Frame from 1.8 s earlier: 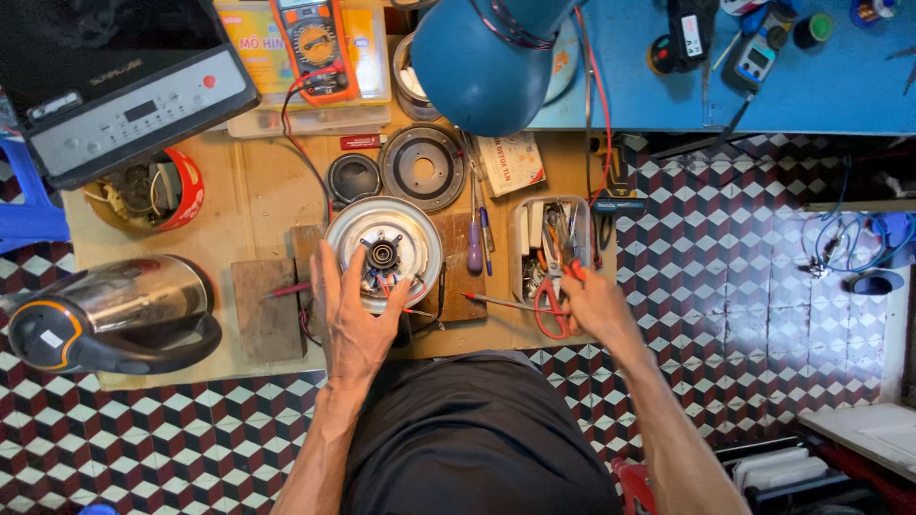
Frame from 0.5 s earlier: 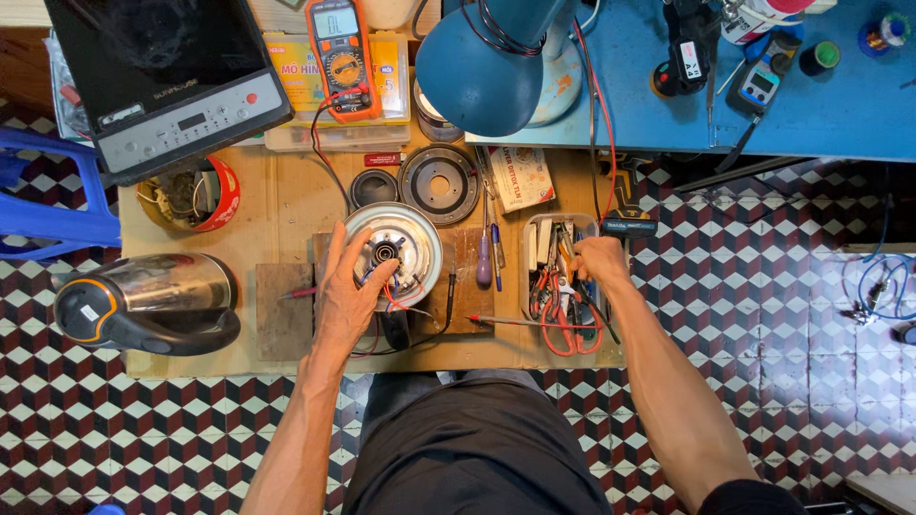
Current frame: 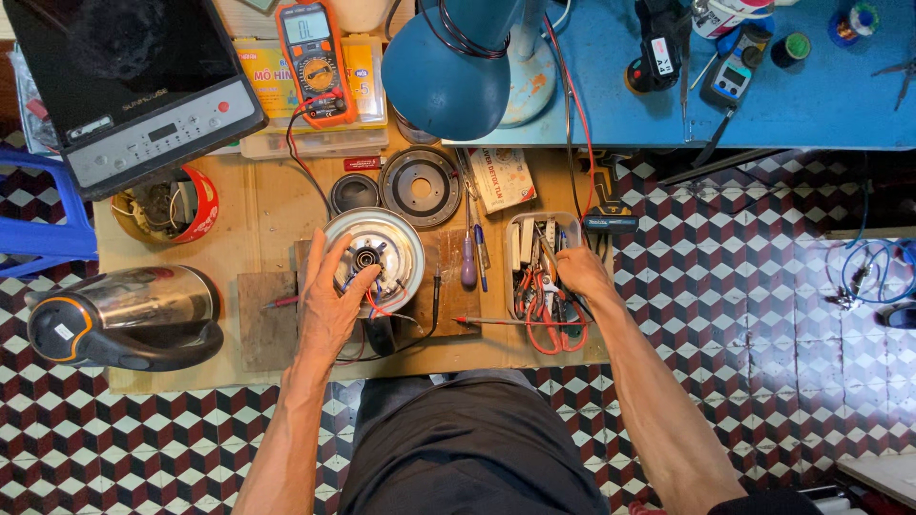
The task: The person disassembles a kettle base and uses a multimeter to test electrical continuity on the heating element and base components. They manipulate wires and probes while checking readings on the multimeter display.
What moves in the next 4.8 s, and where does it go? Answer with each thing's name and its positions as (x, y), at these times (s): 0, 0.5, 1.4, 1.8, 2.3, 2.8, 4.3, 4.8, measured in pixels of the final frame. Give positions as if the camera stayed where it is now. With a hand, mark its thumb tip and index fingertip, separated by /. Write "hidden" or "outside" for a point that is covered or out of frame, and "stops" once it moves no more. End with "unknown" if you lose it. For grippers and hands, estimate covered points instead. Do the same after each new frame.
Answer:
upturned steel kettle with exposed heating base: (372, 260) (372, 260) (371, 262) (375, 258) (380, 253) (362, 238) stops
metal caliper ruler: hidden hidden hidden (568, 227) (598, 216) outside outside outside
left hand: (375, 271)/(350, 235) (376, 272)/(348, 235) (375, 273)/(350, 237) (380, 270)/(353, 234) (382, 263)/(353, 231) (367, 250)/(342, 218) (375, 250)/(368, 235) (369, 254)/(362, 234)
right hand: (564, 262)/(555, 259) (561, 258)/(558, 256) (583, 216)/(558, 235) (560, 230)/(566, 233) (627, 212)/(631, 216) outside outside outside

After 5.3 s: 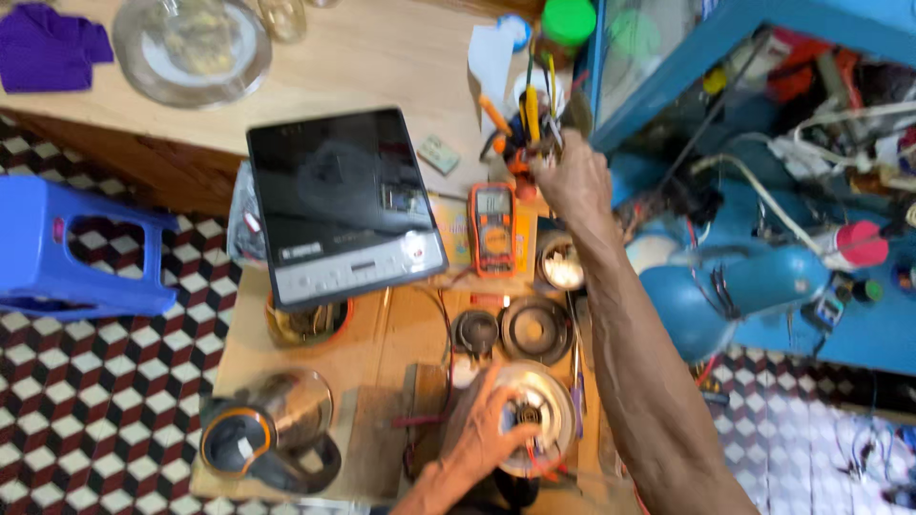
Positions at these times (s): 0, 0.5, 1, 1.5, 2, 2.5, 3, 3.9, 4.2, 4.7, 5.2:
upturned steel kettle with exposed heating base: (527, 416) (515, 404) (518, 422) (513, 427) (517, 425) (513, 424) stops
metal tweezers: (555, 139) (606, 462) (639, 514) (609, 482) (585, 473) (576, 482) (573, 484) (562, 485) (558, 485) (561, 486) (557, 473)
left hand: (537, 433)/(517, 397) (521, 421)/(498, 378) (518, 430)/(499, 392) (509, 427)/(502, 399) (514, 429)/(506, 401) stops
right hand: (535, 161)/(547, 146) (606, 485)/(606, 436) outside/(621, 499) (580, 472)/(572, 451) (556, 470)/(562, 455) (541, 472)/(547, 465) (540, 471)/(546, 463) (531, 474)/(537, 463) (529, 477)/(531, 465) (529, 477)/(537, 462) (529, 475)/(527, 460)

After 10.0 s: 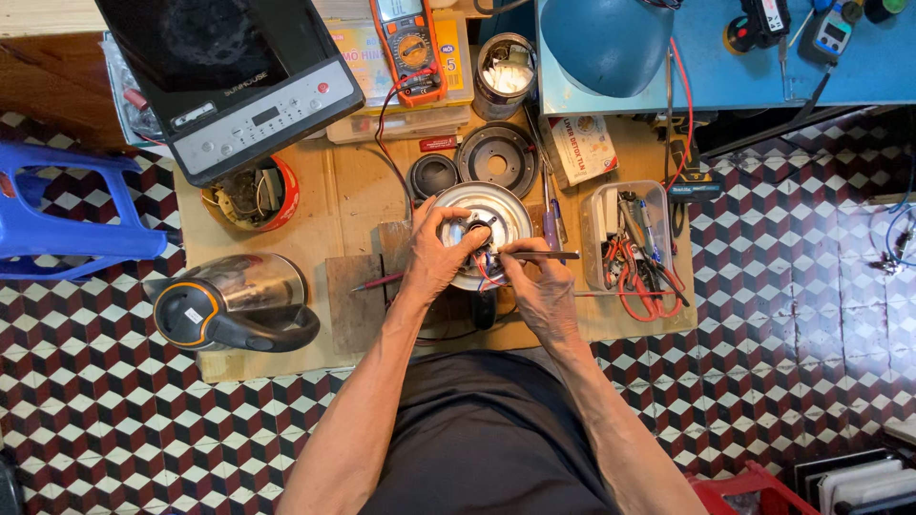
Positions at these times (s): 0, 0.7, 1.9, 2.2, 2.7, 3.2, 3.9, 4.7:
metal tweezers: (538, 255) (542, 253) (507, 244) (494, 241) (505, 243) (516, 245) (518, 240) (504, 238)
right hand: (508, 255)/(514, 246) (512, 254)/(515, 246) (507, 264)/(500, 252) stops

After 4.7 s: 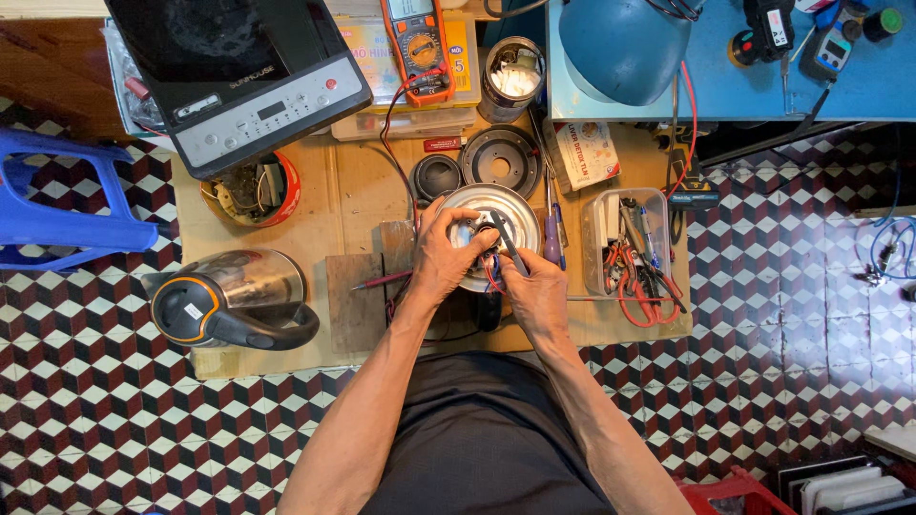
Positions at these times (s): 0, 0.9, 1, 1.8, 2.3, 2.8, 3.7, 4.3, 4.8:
metal tweezers: (510, 243) (491, 244) (493, 245) (518, 242) (502, 247) (494, 239) (503, 242) (500, 250) (506, 252)
left hand: (492, 236)/(474, 217) (492, 237)/(474, 217) (491, 237)/(474, 216) (490, 236)/(471, 216) (490, 236)/(474, 217) (492, 236)/(473, 218) (492, 239)/(476, 218) (495, 260)/(485, 215) (498, 254)/(488, 220)

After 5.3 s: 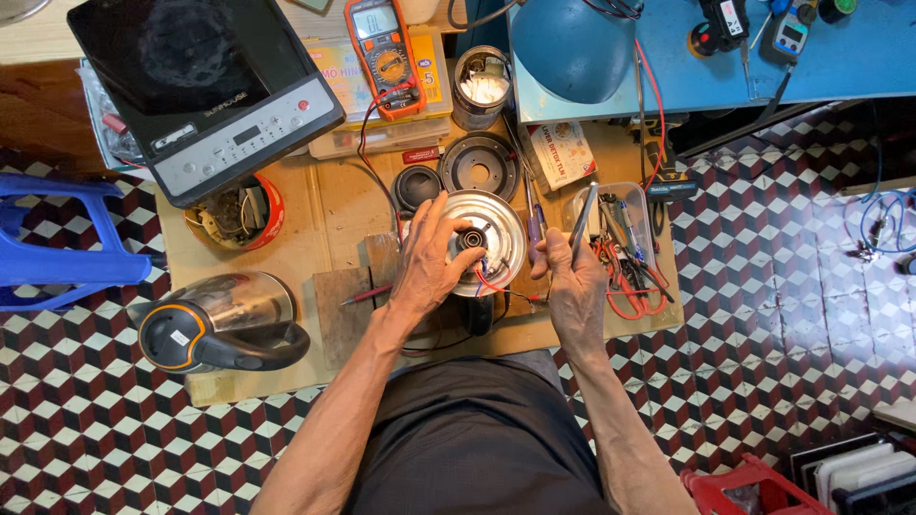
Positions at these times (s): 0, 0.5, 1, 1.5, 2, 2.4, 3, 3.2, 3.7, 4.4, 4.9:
metal tweezers: (581, 225) (580, 231) (547, 266) (527, 273) (525, 268) (525, 267) (525, 268) (520, 264) (518, 263) (533, 265) (579, 241)
right hand: (557, 239)/(537, 256) (568, 235)/(539, 246) (518, 267)/(519, 253) (503, 274)/(503, 262) (504, 269)/(503, 256) (501, 268)/(503, 254) (500, 269)/(504, 255) (497, 267)/(503, 252) (494, 266)/(499, 252) (509, 268)/(508, 252) (568, 241)/(570, 235)

